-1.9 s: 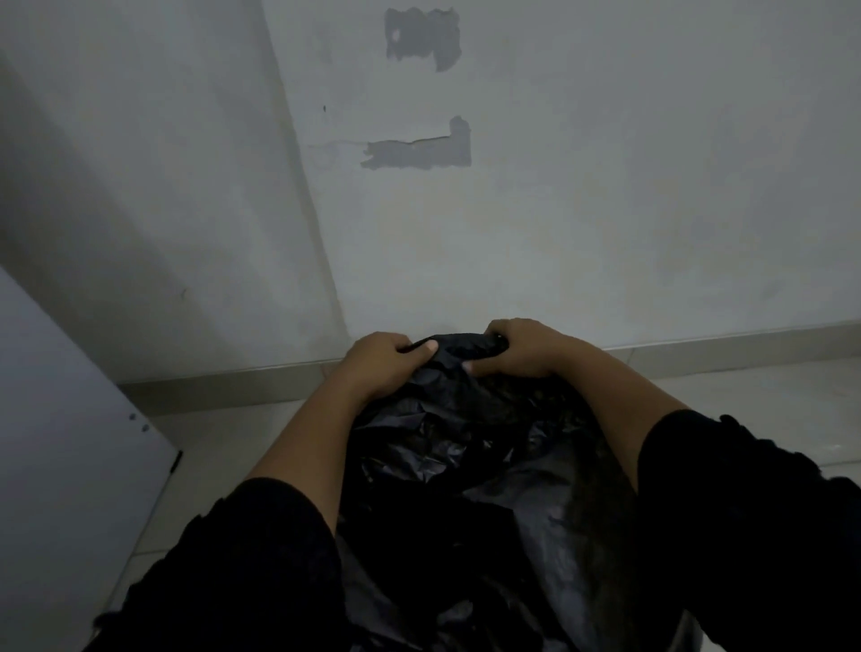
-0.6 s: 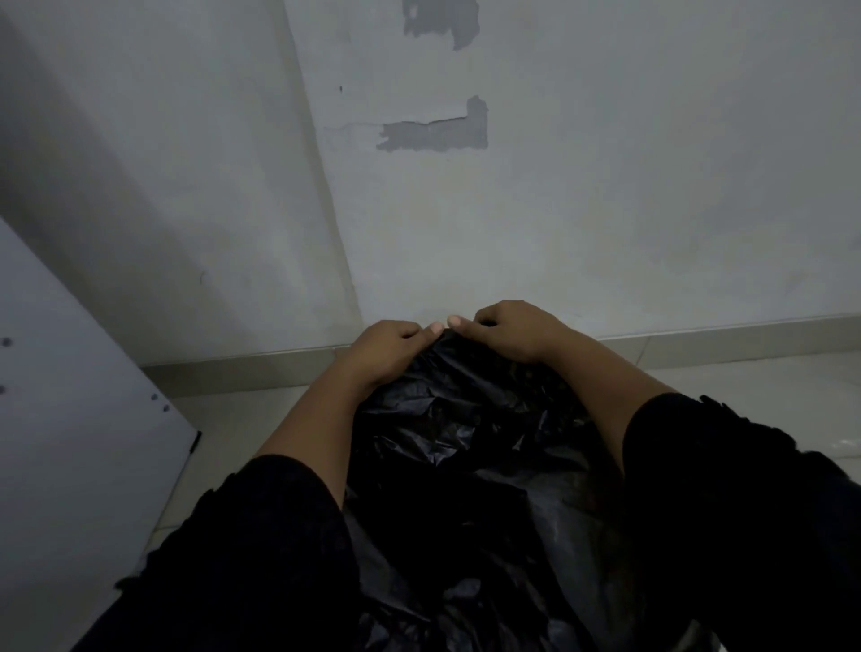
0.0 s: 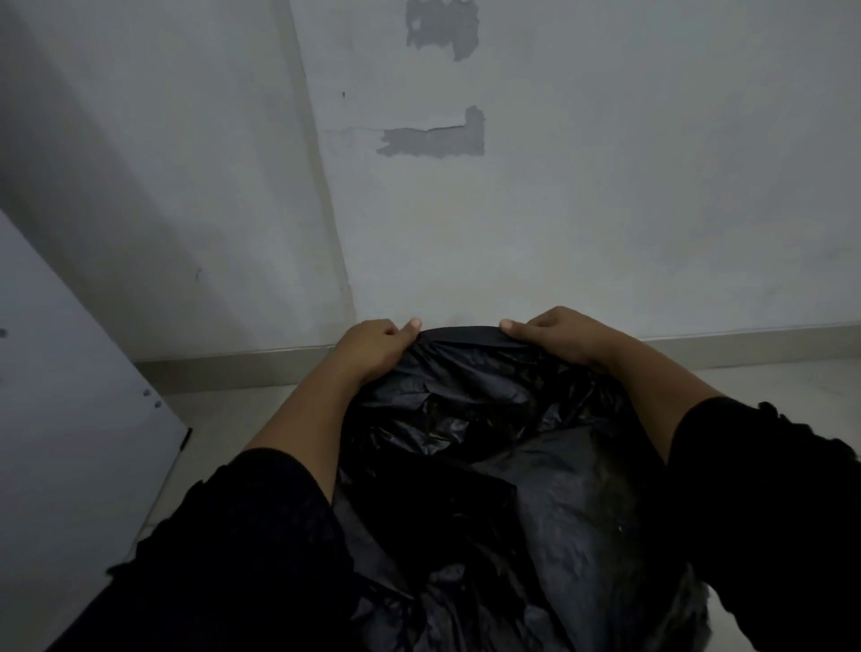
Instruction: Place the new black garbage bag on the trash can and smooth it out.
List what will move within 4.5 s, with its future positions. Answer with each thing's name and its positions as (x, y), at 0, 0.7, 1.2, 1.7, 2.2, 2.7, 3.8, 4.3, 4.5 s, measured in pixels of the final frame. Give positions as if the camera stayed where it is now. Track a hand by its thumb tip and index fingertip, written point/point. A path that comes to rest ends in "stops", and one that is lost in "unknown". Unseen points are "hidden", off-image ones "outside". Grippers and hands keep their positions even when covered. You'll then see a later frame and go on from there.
black garbage bag: (500, 495) (481, 468) (484, 448) (487, 434) (482, 411) (476, 393) (497, 383) (514, 385) (509, 388)
left hand: (418, 316)/(401, 353) (356, 317)/(349, 355) (359, 325)/(352, 363) (358, 322)/(353, 355) (339, 354)/(349, 359) (329, 364)/(347, 383) (360, 407)/(383, 410) (425, 416)/(443, 436) (428, 417)/(458, 439)
right hand: (499, 320)/(516, 356) (520, 299)/(541, 333) (565, 310)/(572, 344) (588, 329)/(585, 345) (605, 320)/(602, 366) (614, 325)/(599, 363) (597, 440)/(592, 422) (619, 403)/(599, 408) (619, 427)/(606, 421)

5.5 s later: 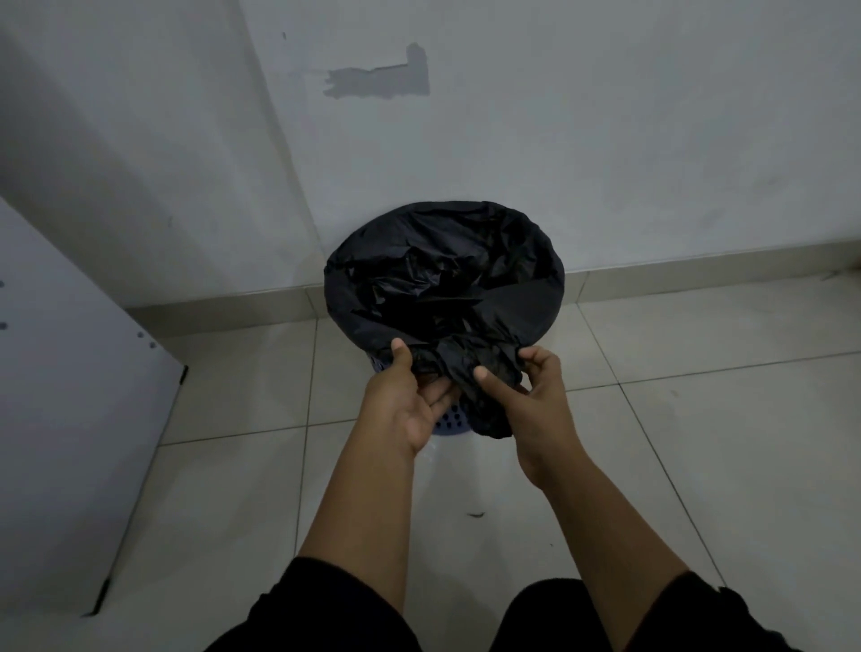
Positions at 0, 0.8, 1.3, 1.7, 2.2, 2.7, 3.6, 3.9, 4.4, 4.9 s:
left hand: (402, 339)/(435, 349) (409, 338)/(447, 358) (407, 337)/(447, 356) (412, 336)/(456, 366) (408, 336)/(464, 362) (406, 336)/(455, 358) (396, 332)/(464, 357) (396, 332)/(459, 353) (412, 327)/(460, 356) (429, 330)/(465, 352)
right hand: (478, 374)/(511, 357) (495, 385)/(497, 365) (484, 379)/(502, 377) (496, 382)/(501, 383) (479, 388)/(476, 389) (490, 384)/(489, 382) (484, 333)/(501, 344) (486, 341)/(511, 341) (487, 340)/(484, 342) (476, 350)/(480, 355)

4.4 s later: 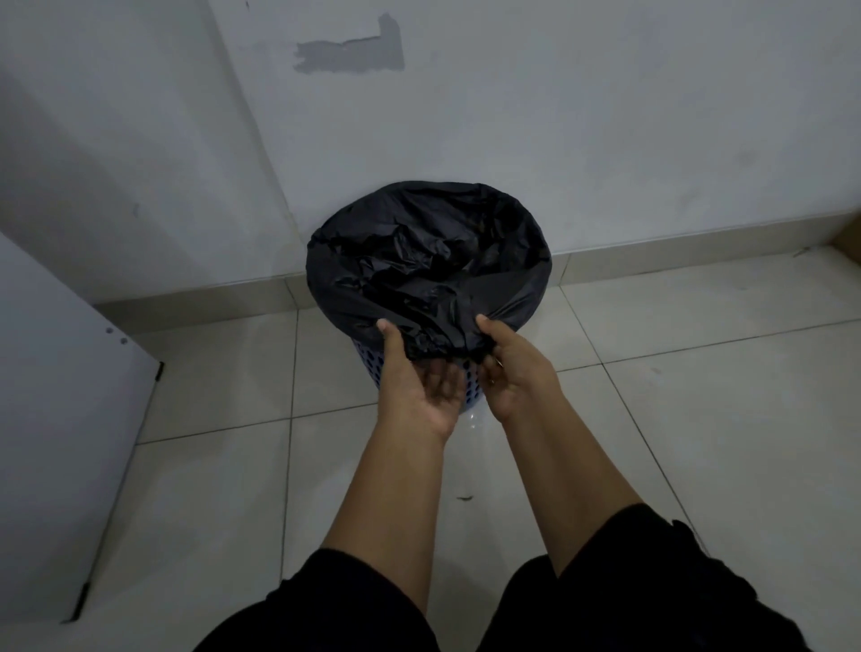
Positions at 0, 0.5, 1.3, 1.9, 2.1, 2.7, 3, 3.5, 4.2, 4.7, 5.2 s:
black garbage bag: (429, 269) (414, 270) (407, 274) (410, 273) (410, 272) (410, 271) (414, 280) (460, 326) (453, 355) (459, 369) (460, 366)
purple perforated trash can: (425, 366) (415, 365) (411, 373) (408, 373) (408, 372) (413, 367) (415, 381) (457, 346) (443, 365) stops
left hand: (394, 309)/(444, 339) (411, 312)/(449, 334) (372, 324)/(409, 337) (336, 323)/(363, 329) (335, 328)/(361, 329) (334, 308)/(353, 317) (320, 327)/(336, 321) (321, 276)/(343, 294) (308, 280)/(321, 307) (319, 284)/(324, 319) (315, 286)/(319, 324)
right hand: (470, 320)/(468, 323) (460, 331)/(464, 337) (477, 311)/(474, 309) (422, 338)/(430, 352) (423, 337)/(425, 346) (483, 295)/(474, 317) (464, 324)/(480, 333) (420, 398)/(401, 351) (429, 357)/(420, 329) (447, 340)/(441, 325) (435, 354)/(437, 339)

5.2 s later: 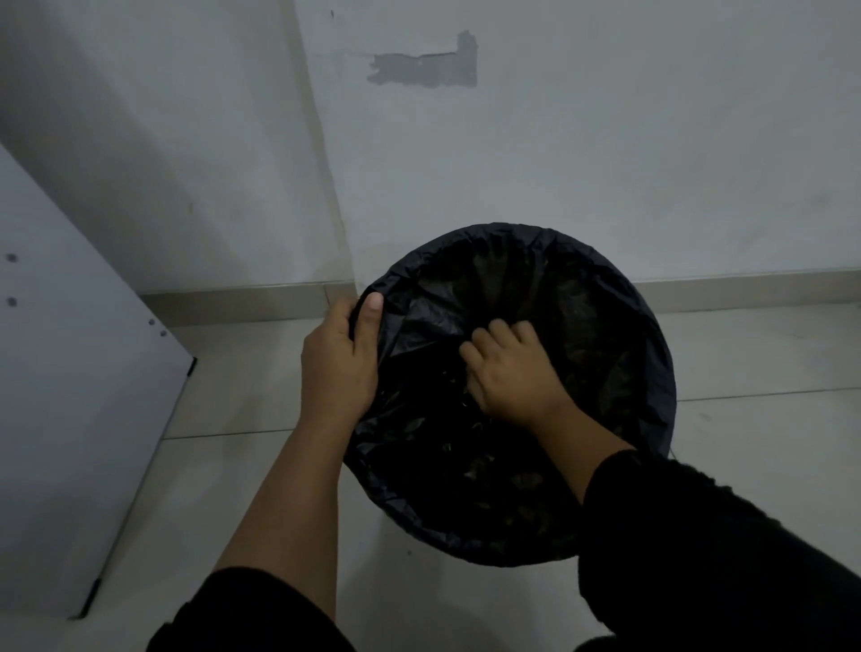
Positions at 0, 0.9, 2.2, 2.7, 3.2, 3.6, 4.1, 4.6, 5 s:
black garbage bag: (511, 394) (499, 388) (517, 397) (518, 393) (498, 406) (499, 402) (493, 400) (493, 399) (501, 395)
left hand: (373, 296)/(372, 336) (379, 288)/(379, 314) (390, 292)/(387, 323) (391, 291)/(383, 322) (385, 296)/(378, 306) (476, 406)/(483, 378) (461, 404)/(460, 371) (472, 416)/(478, 358) (474, 417)/(472, 353)
right hand: (479, 377)/(483, 362) (501, 433)/(491, 392) (495, 376)/(497, 351) (472, 449)/(469, 418) (526, 286)/(499, 248) (542, 279)/(515, 219) (529, 285)/(509, 219) (522, 290)/(507, 218) (524, 301)/(513, 216)

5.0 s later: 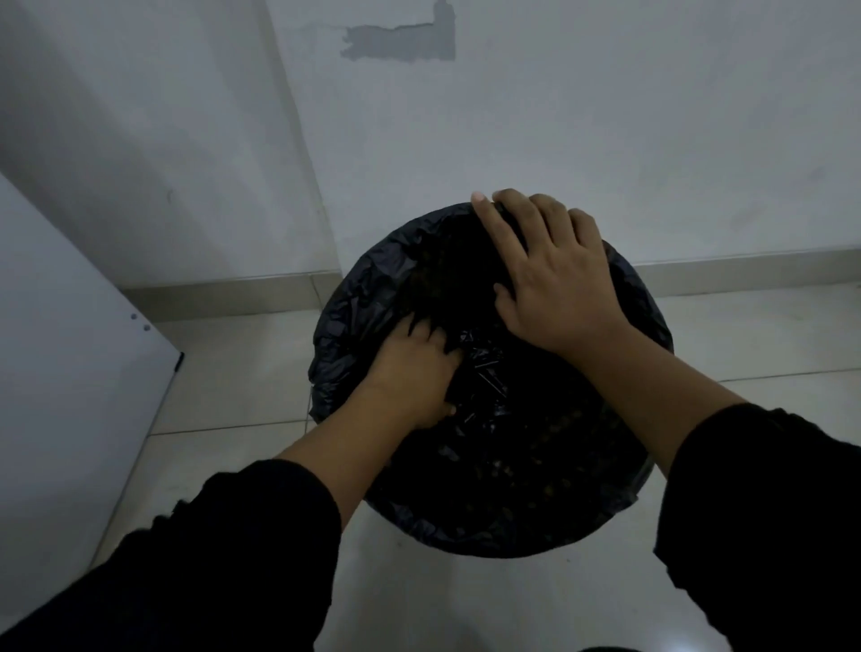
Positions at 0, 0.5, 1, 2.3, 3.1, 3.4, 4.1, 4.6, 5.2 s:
black garbage bag: (487, 380) (503, 373) (547, 377) (543, 372) (532, 364) (539, 366) (494, 316) (465, 272) (487, 269)
purple perforated trash can: (487, 386) (498, 378) (540, 381) (542, 377) (530, 368) (539, 370) (494, 327) (463, 365) (483, 370)
left hand: (460, 404)/(458, 339) (377, 295)/(362, 242) (391, 301)/(401, 239) (391, 302)/(398, 241) (377, 299)/(381, 240) (385, 305)/(394, 243) (360, 269)/(353, 227) (357, 286)/(363, 298) (413, 306)/(430, 322)
right hand: (507, 282)/(493, 193) (513, 300)/(486, 220) (496, 361)/(479, 313) (447, 340)/(444, 345) (500, 373)/(500, 340) (514, 420)/(516, 379) (607, 346)/(628, 300) (580, 319)/(573, 327) (578, 314)/(568, 315)

